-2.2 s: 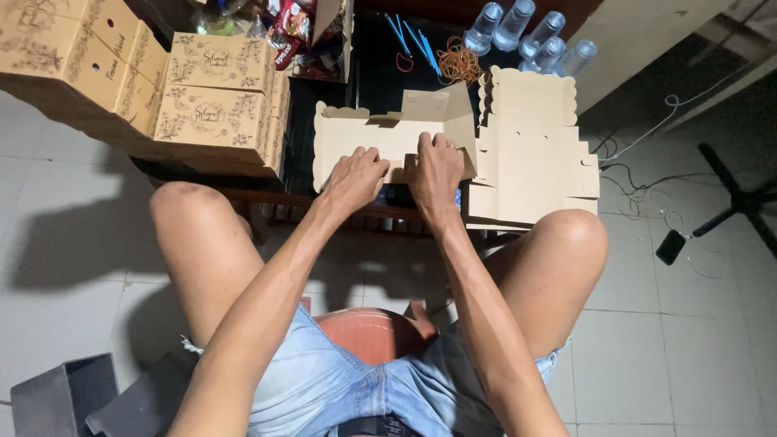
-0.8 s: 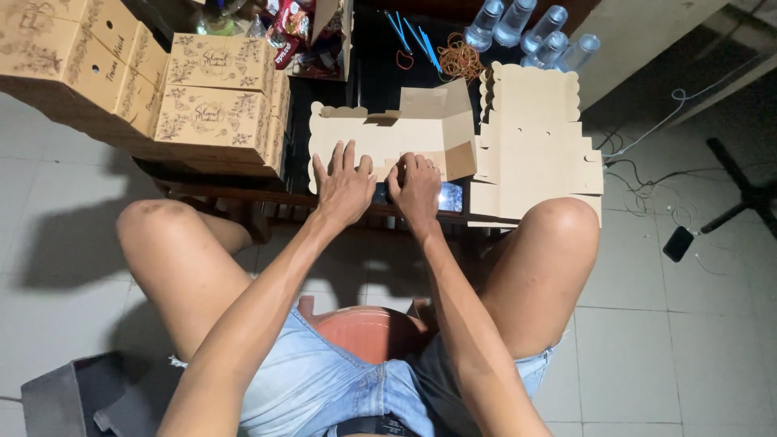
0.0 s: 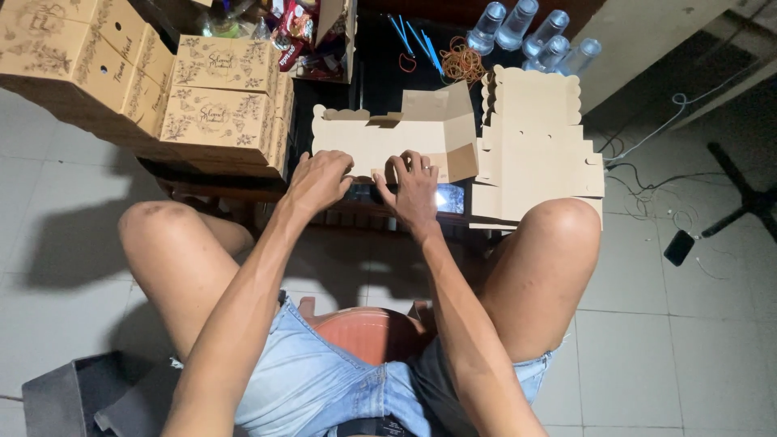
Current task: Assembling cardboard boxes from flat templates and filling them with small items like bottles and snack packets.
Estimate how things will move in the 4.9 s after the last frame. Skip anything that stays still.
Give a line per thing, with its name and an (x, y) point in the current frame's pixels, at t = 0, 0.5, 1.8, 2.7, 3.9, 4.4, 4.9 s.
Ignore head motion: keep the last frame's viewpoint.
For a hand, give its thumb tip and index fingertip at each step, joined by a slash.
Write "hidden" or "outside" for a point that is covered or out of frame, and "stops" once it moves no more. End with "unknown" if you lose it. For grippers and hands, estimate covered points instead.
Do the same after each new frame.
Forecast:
left hand: (350, 181)/(351, 171) (362, 173)/(351, 151) (328, 181)/(335, 161) (314, 181)/(319, 166) (319, 182)/(320, 171) (319, 183)/(315, 178) (318, 185)/(315, 181)
right hand: (376, 175)/(392, 167) (367, 175)/(384, 158) (368, 174)/(383, 159) (371, 171)/(383, 160) (371, 171)/(384, 159) (363, 172)/(387, 155) (387, 115)/(404, 90)

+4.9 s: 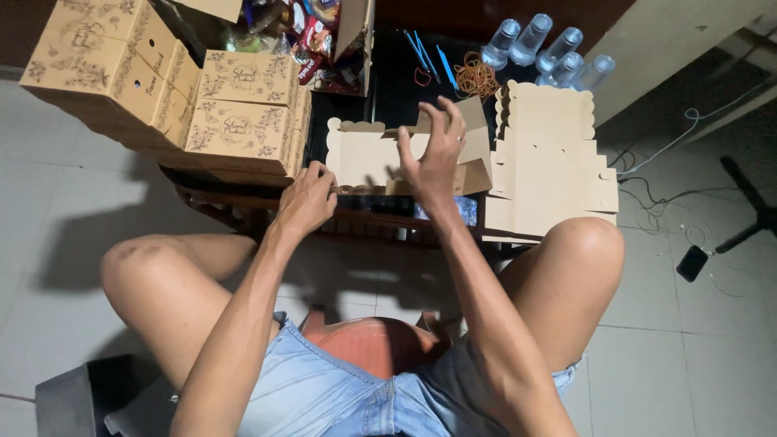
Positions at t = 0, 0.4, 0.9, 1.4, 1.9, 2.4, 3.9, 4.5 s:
tan cardboard box template with scalloped lid: (408, 155) (411, 154) (423, 149) (409, 165) (409, 148) (409, 147) (416, 133) (419, 131)
left hand: (333, 197)/(330, 192) (328, 195)/(327, 193) (344, 166)/(347, 160) (351, 138)/(356, 126) (391, 164)/(374, 130) (376, 170)/(350, 167) (378, 165)/(377, 165) (391, 160)/(388, 163)
right hand: (404, 130)/(421, 106) (475, 174)/(464, 135) (470, 178)/(477, 171) (395, 241)/(407, 232) (391, 212)/(390, 200) (397, 196)/(394, 191) (383, 174)/(388, 184) (394, 166)/(393, 160)

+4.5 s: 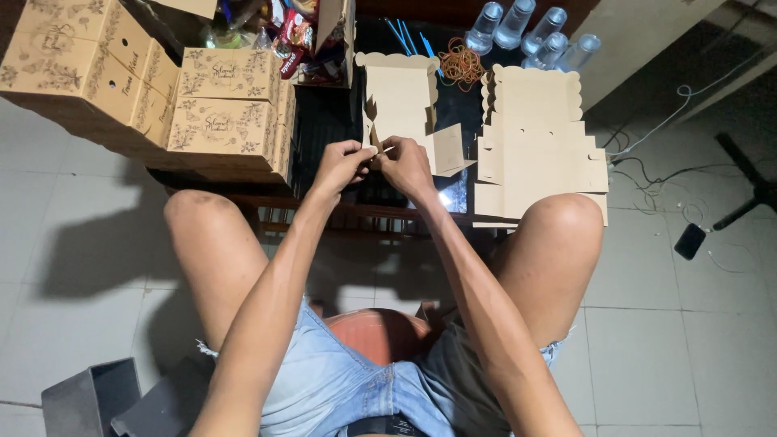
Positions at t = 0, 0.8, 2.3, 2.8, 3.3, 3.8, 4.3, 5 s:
left hand: (376, 152)/(373, 155) (375, 148)/(374, 154) (373, 151)/(373, 153) (377, 155)/(376, 159) (376, 150)/(376, 152) (372, 152)/(372, 153) (367, 153)/(368, 157) (352, 157)/(349, 164)
right hand: (379, 157)/(377, 151) (381, 152)/(381, 151) (379, 154)/(381, 150) (379, 157)/(382, 158) (382, 153)/(386, 153) (372, 158)/(374, 157) (370, 159)/(375, 154) (384, 173)/(382, 174)

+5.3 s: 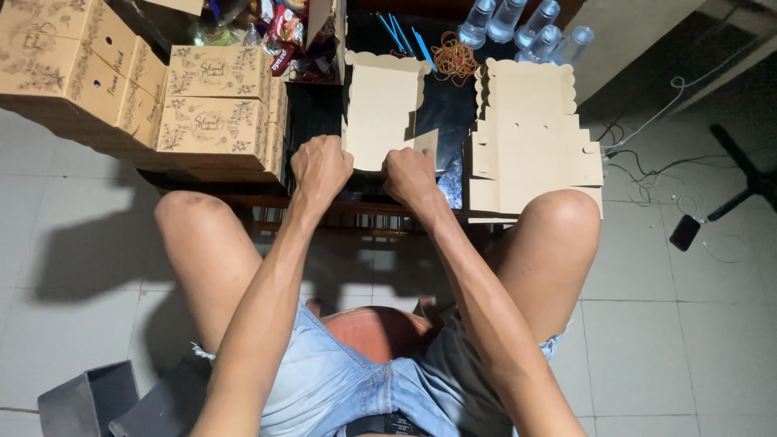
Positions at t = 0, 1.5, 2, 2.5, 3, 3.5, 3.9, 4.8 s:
left hand: (336, 159)/(335, 163) (397, 159)/(392, 159) (409, 176)/(407, 167) (401, 187)/(403, 170) (399, 187)/(402, 181) stops
right hand: (391, 177)/(393, 176) (417, 170)/(423, 163) (425, 185)/(430, 179) (405, 187)/(423, 176) (407, 185)/(418, 176) (405, 183)/(415, 180) (409, 184)/(415, 180) (408, 180)/(408, 180)

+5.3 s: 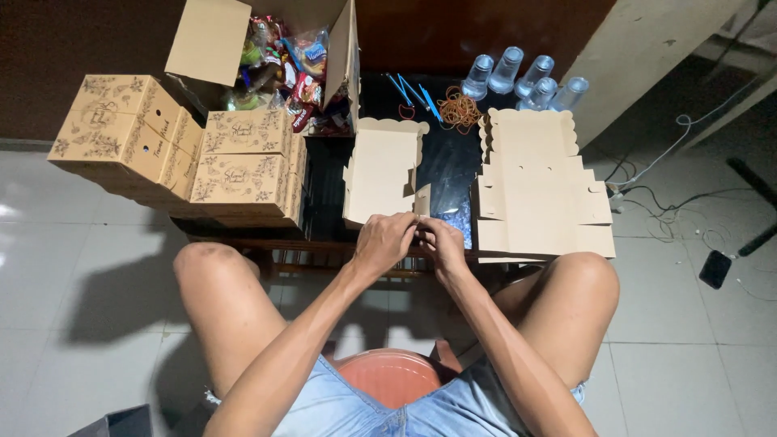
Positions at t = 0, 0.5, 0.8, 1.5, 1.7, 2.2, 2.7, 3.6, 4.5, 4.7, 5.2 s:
tan cardboard box template with scalloped lid: (382, 176) (382, 175) (382, 175) (383, 174) (382, 175) (381, 175) (382, 174) (389, 181) (398, 184) (401, 188) (405, 187)
left hand: (414, 229)/(416, 223) (412, 227)/(417, 218) (414, 228)/(417, 223) (412, 227)/(415, 220) (413, 227)/(415, 220) (410, 228)/(411, 218) (409, 231)/(413, 220) (395, 213)/(401, 195) (373, 191)/(367, 174) (366, 192)/(373, 182) (368, 194)/(374, 188)
right hand: (418, 219)/(420, 219) (419, 217)/(419, 218) (416, 218)/(416, 219) (417, 215)/(419, 215) (415, 216)/(415, 218) (413, 215)/(413, 218) (414, 217)/(413, 219) (425, 217)/(431, 229) (386, 238)/(373, 210) (388, 243)/(374, 222) (389, 222)/(375, 190)

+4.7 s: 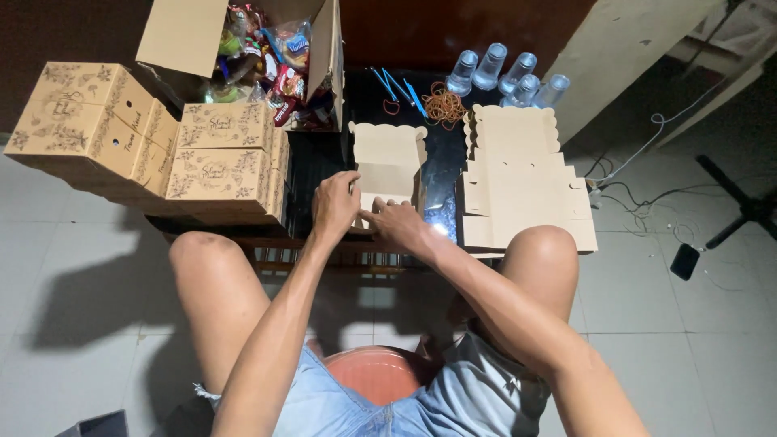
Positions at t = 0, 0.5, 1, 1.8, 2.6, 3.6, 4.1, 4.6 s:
left hand: (353, 186)/(359, 176) (354, 189)/(361, 183) (358, 194)/(364, 187) (366, 202)/(366, 201) (357, 189)/(359, 187) (361, 183)/(361, 184) stops
right hand: (375, 238)/(361, 217) (377, 216)/(362, 185) (368, 192)/(352, 186) (379, 166)/(377, 154) (363, 178)/(361, 177) (360, 186)/(360, 183) stops

